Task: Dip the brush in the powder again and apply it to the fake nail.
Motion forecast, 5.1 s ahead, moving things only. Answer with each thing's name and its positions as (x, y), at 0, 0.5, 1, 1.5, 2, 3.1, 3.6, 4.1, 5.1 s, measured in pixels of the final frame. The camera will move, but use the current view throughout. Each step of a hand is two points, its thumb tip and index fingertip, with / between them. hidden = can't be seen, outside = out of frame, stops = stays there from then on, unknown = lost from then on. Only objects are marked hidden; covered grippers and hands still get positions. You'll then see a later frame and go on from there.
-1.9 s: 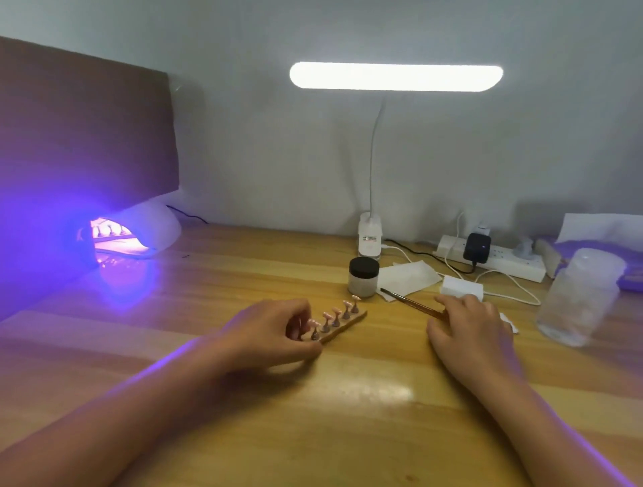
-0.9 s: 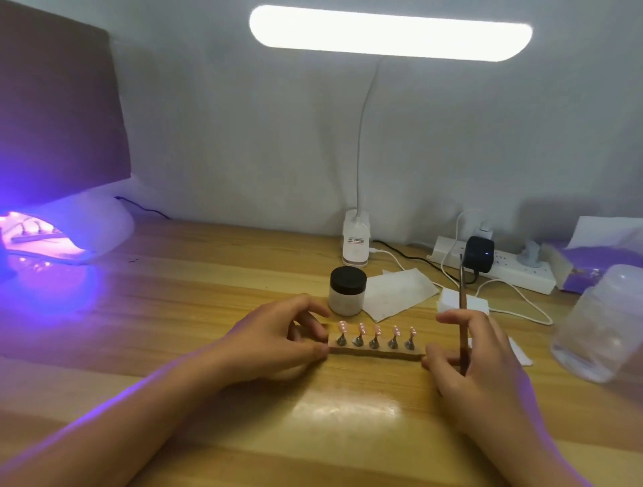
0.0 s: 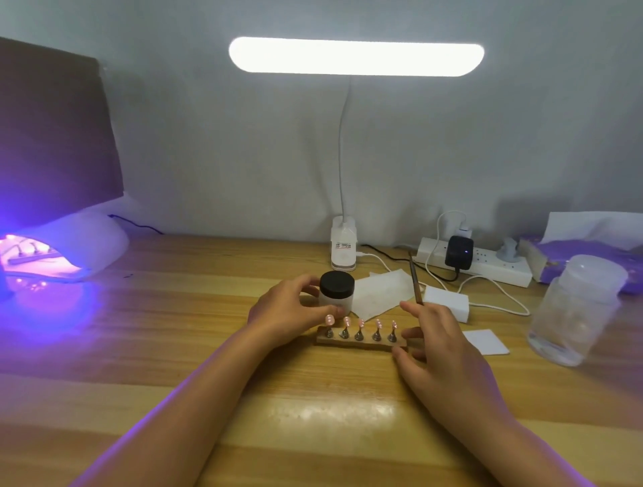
wooden nail holder strip: (361, 341) (367, 340) (385, 350) stops
brown nail brush: (418, 296) (421, 294) (428, 297) (411, 319) (411, 330) (404, 332) (457, 313) (456, 316) (420, 378)
small frosted powder jar: (336, 298) (292, 269) (347, 344) (348, 345) (359, 347) (357, 362) (353, 344) (355, 346) (357, 355)
black jar lid: (337, 283) (281, 256) (369, 339) (370, 339) (386, 342) (384, 356) (429, 334) (431, 342) hidden
left hand: (345, 308)/(331, 277) (301, 267)/(283, 266) (364, 379)/(343, 324) (370, 377)/(344, 320) (380, 374)/(362, 317) (380, 382)/(380, 323) (366, 367)/(355, 326) (374, 373)/(351, 324) (375, 384)/(354, 330)
right hand: (393, 342)/(398, 294) (403, 341)/(401, 307) (438, 322)/(411, 292) (396, 333)/(403, 294) (367, 351)/(394, 313) (373, 373)/(390, 314) (409, 343)/(447, 298) (418, 346)/(445, 301) (394, 350)/(385, 323)

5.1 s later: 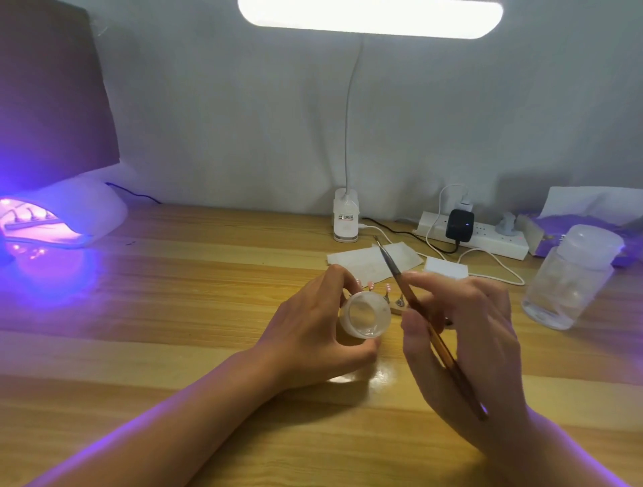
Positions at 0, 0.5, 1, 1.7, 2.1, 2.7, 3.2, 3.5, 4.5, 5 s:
wooden nail holder strip: (395, 308) (395, 308) (395, 308) (395, 308) (395, 308) (374, 305) (378, 311) (378, 311) (378, 311) (365, 310)
brown nail brush: (430, 329) (423, 315) (413, 320) (418, 321) (438, 321) (438, 295) (437, 299) (440, 296) (467, 305) (466, 310)
small frosted powder jar: (365, 315) (365, 317) (364, 317) (364, 314) (355, 302) (326, 281) (316, 271) (303, 271) (314, 261) (314, 261)
left hand: (381, 342)/(361, 293) (383, 347)/(359, 295) (384, 346)/(360, 294) (384, 341)/(356, 292) (371, 324)/(349, 284) (337, 280)/(325, 269) (331, 269)/(313, 264) (319, 273)/(296, 261) (354, 302)/(352, 297) (347, 300)/(345, 296)
right hand: (406, 305)/(397, 281) (389, 317)/(389, 308) (389, 324)/(383, 310) (389, 323)/(386, 309) (402, 306)/(398, 296) (400, 325)/(419, 279) (402, 323)/(422, 278) (402, 316)/(423, 279) (420, 281)/(427, 296) (422, 284)/(410, 285)

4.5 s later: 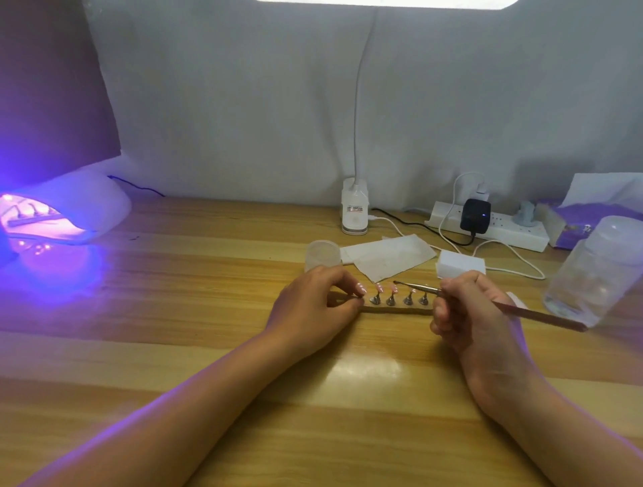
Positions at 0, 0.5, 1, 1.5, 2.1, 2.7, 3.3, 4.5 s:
wooden nail holder strip: (392, 308) (378, 308) (379, 305) (393, 307) stops
brown nail brush: (489, 304) (487, 309) (479, 311) (488, 323) (476, 328) (471, 321) (472, 329) (487, 324)
pink fake nail on metal stand: (360, 292) (356, 295) (358, 295) (387, 324) (383, 319) stops
left hand: (366, 299)/(364, 294) (358, 297)/(357, 293) (361, 296)/(360, 292) (387, 330)/(392, 325) (382, 324)/(386, 320) stops
right hand: (437, 277)/(446, 295) (439, 281)/(427, 282) (427, 286)/(417, 293) (417, 295)/(434, 312) (403, 303)/(419, 316) (401, 294)/(417, 308) (396, 303)/(413, 308) (408, 310)/(425, 316)

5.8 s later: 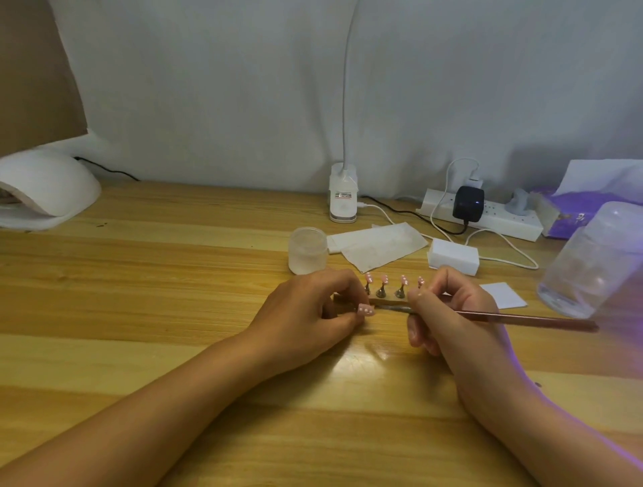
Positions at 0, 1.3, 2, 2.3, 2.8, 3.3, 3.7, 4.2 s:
brown nail brush: (484, 316) (476, 320) (476, 322) (467, 320) (470, 322) (467, 326) (484, 326) (479, 323)
pink fake nail on metal stand: (365, 309) (365, 307) (366, 300) (361, 297) (362, 298) (360, 296) (365, 296) (362, 291)
left hand: (368, 315)/(365, 312) (366, 313)/(367, 308) (365, 305)/(375, 302) (363, 306)/(369, 303) (360, 305)/(366, 302) (360, 303)/(361, 299) (361, 303)/(365, 299) (363, 298)/(365, 295)
right hand: (403, 287)/(420, 308) (395, 301)/(410, 305) (394, 296)/(410, 302) (390, 284)/(403, 297) (393, 285)/(406, 293) (387, 292)/(400, 295) (391, 292)/(412, 302) (392, 295)/(412, 302)

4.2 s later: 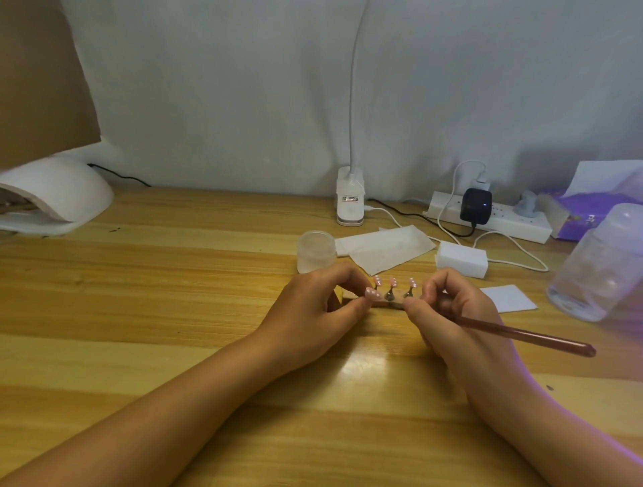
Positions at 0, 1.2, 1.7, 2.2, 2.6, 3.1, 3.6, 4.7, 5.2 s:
wooden nail holder strip: (390, 303) (392, 312) (387, 310) (374, 308) (372, 306) (373, 306) (396, 307) (380, 295) (380, 295)
brown nail brush: (488, 326) (517, 326) (507, 326) (503, 327) (501, 327) (502, 327) (515, 329) (487, 327) (479, 329)
pink fake nail on metal stand: (372, 294) (364, 296) (355, 292) (341, 288) (343, 270) stops
pink fake nail on metal stand: (378, 283) (378, 283) (378, 283) (378, 283) (358, 288) (361, 291) (388, 330) (373, 310) (378, 311)
left hand: (371, 301)/(374, 298) (368, 303)/(373, 299) (362, 308)/(365, 278) (351, 300)/(352, 277) (360, 293)/(358, 271) (365, 296)/(366, 288) (384, 338)/(391, 331) (372, 318)/(377, 315) (376, 320)/(378, 315)
right hand: (401, 298)/(421, 305) (421, 283)/(441, 299) (413, 287)/(433, 304) (413, 291)/(429, 307) (410, 292)/(427, 308) (410, 293)/(422, 304) (431, 276)/(420, 284) (406, 289)/(414, 291) (393, 297)/(405, 304)

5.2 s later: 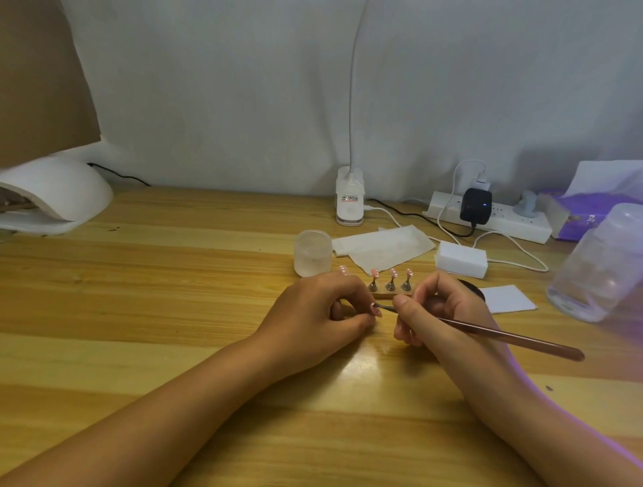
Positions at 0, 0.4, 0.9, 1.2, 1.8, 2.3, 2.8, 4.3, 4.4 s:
brown nail brush: (478, 329) (474, 334) (495, 328) (485, 328) (470, 335) (475, 336) (477, 323) (480, 330) (477, 330)
right hand: (392, 297)/(404, 304) (388, 305)/(400, 308) (401, 292)/(413, 294) (401, 289)/(402, 290) (387, 305)/(399, 308) (391, 315)/(401, 316) (403, 291)/(411, 286) (393, 304)/(409, 302) (392, 306)/(408, 302)

